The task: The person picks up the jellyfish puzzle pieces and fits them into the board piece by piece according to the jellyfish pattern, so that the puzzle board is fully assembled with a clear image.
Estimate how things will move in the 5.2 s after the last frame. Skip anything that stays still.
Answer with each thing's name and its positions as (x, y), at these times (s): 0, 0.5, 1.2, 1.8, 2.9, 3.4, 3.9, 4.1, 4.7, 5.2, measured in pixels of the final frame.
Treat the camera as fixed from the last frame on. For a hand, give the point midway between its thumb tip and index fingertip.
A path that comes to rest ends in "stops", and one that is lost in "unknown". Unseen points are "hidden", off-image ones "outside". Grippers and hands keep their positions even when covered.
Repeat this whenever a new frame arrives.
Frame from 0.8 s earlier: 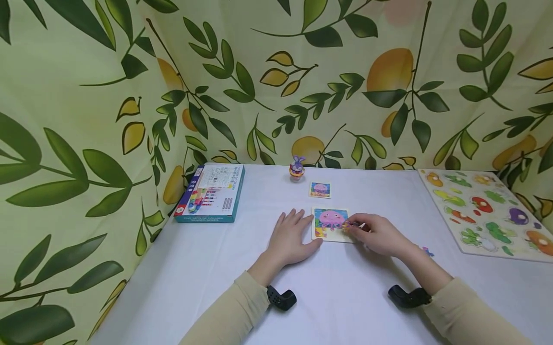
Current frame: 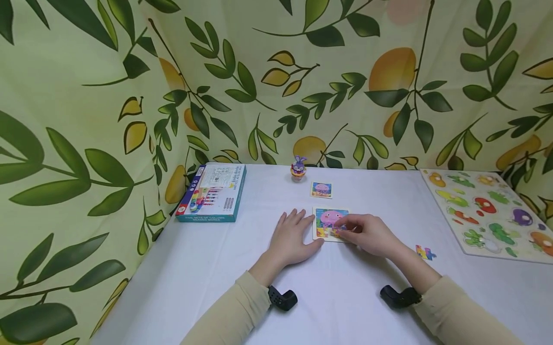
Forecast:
right hand: (342, 232) (340, 232) (335, 233) (334, 236) (351, 237) (364, 237) (380, 239) (387, 238) (407, 243) (422, 251)

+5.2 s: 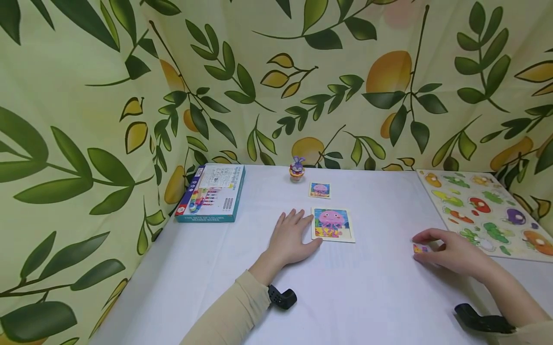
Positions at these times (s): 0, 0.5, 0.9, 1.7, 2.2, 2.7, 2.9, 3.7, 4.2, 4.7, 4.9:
yellow, purple and blue puzzle piece: (421, 249) (422, 252) (423, 251) (414, 247) (406, 246) (391, 244) (384, 242) (361, 236) (356, 232) (350, 228) (347, 231)
right hand: (419, 249) (427, 254) (428, 255) (416, 249) (406, 252) (391, 249) (386, 246) (366, 238) (362, 235) (353, 228) (352, 230)

